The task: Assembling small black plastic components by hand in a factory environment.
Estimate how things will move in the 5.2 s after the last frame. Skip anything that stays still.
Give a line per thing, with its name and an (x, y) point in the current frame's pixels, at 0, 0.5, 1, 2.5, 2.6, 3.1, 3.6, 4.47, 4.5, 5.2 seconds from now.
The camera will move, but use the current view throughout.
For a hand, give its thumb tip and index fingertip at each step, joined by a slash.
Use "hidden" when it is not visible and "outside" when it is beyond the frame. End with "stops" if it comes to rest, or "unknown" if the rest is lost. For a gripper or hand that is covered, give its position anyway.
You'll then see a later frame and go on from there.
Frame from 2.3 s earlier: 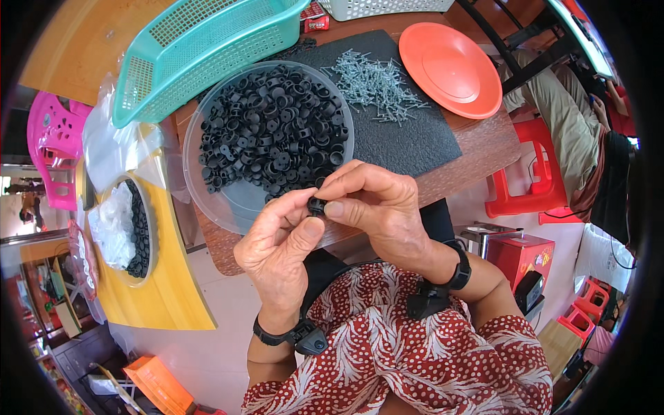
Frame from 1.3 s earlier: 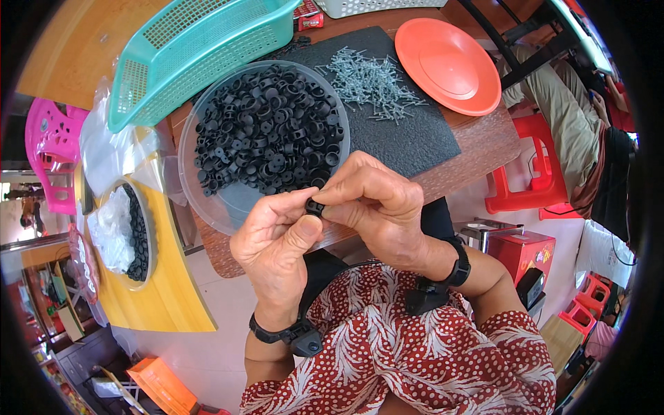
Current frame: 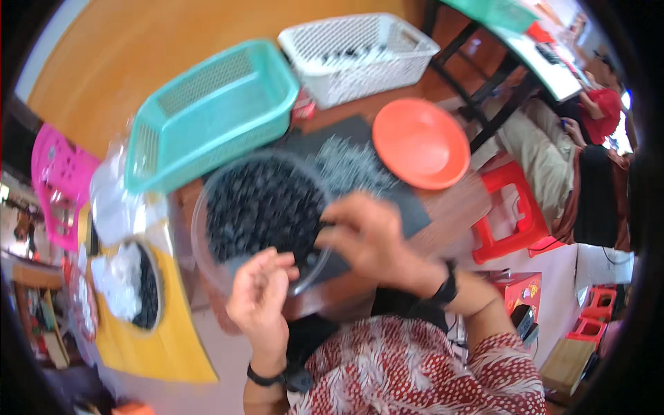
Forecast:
small black plastic wheel: hidden hidden hidden (268, 282) (268, 282) (269, 283) (271, 281) (299, 288) (299, 288) (303, 291)
left hand: (280, 272)/(269, 252) (255, 280)/(248, 271) (265, 277)/(261, 270) (272, 288)/(260, 272) (273, 289)/(260, 272) (270, 287)/(261, 275) (273, 285)/(263, 272) (306, 293)/(292, 278) (307, 293)/(293, 278) (298, 295)/(296, 282)
right hand: (328, 236)/(333, 220) (353, 60)/(360, 52) (360, 104)/(358, 94) (377, 214)/(376, 206) (376, 217)/(374, 209) (368, 230)/(367, 221) (349, 241)/(352, 241) (321, 291)/(323, 288) stops

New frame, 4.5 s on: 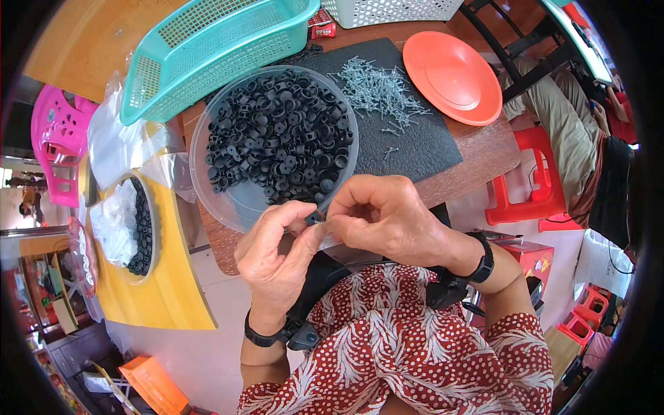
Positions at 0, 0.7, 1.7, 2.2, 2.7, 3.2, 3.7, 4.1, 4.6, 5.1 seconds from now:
small black plastic wheel: (312, 218) (317, 222) (309, 218) (306, 217) (282, 217) (257, 217) (268, 206) (268, 210) (272, 212) (282, 215)
thin metal axle pin: (322, 222) (324, 219) (317, 215) (304, 215) (291, 215) (265, 211) (275, 201) (276, 206) (280, 209) (291, 211)
small black plastic wheel: hidden hidden hidden hidden hidden hidden (286, 191) (279, 199) (292, 200) (298, 205)
left hand: (321, 225)/(307, 206) (311, 226)/(310, 211) (307, 222)/(303, 209) (302, 218)/(301, 204) (286, 224)/(277, 205) (257, 222)/(250, 210) (267, 214)/(258, 199) (265, 217)/(257, 202) (271, 219)/(267, 203) (285, 224)/(268, 206)
right hand: (338, 224)/(340, 222) (341, 224)/(343, 223) (332, 220)/(341, 216) (323, 215)/(329, 211) (309, 211)/(308, 197) (293, 179)/(294, 172) (293, 199)/(293, 183) (292, 210)/(288, 191) (301, 210)/(290, 193) (312, 211)/(294, 191)

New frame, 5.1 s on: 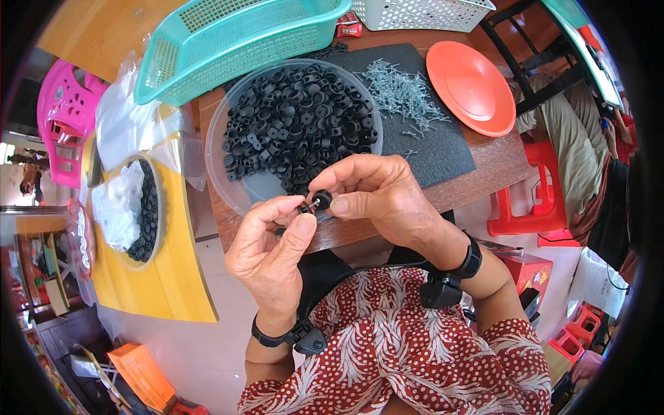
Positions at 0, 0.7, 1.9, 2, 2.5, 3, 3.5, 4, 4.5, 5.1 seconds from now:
small black plastic wheel: (305, 209) (310, 210) (315, 214) (316, 214) (320, 215) (322, 215) (325, 215) (328, 215) (333, 213) (334, 216)
small black plastic wheel: (322, 199) (322, 202) (320, 209) (321, 209) (324, 211) (325, 213) (329, 213) (332, 213) (337, 212) (339, 216)
left hand: (308, 217)/(291, 198) (317, 218)/(300, 204) (329, 225)/(305, 198) (329, 225)/(305, 198) (332, 225)/(310, 198) (337, 227)/(314, 197) (337, 229)/(318, 202) (338, 231)/(316, 203) (345, 229)/(322, 207) (356, 232)/(325, 210)
right hand: (335, 206)/(319, 184) (333, 205)/(323, 186) (332, 209)/(323, 194) (333, 208)/(325, 195) (334, 210)/(328, 201) (337, 212)/(332, 204) (338, 215)/(339, 207) (343, 213)/(345, 207) stops

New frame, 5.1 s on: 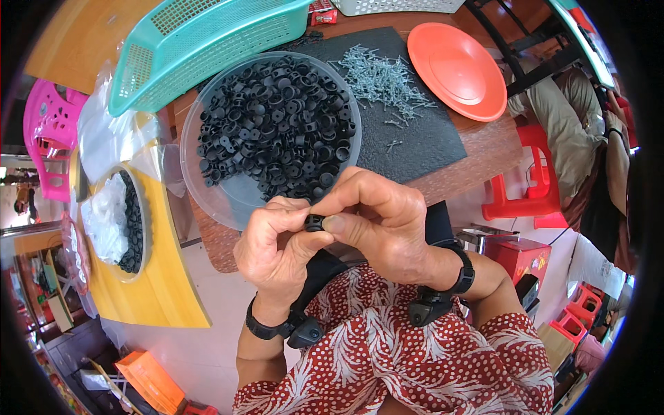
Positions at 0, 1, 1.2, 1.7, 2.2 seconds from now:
left hand: (336, 238)/(302, 216) (243, 211)/(233, 202) (250, 213)/(241, 199) (257, 197)/(263, 180) (243, 203)/(245, 191)
right hand: (325, 220)/(321, 211) outside outside outside (433, 92)/(427, 80)

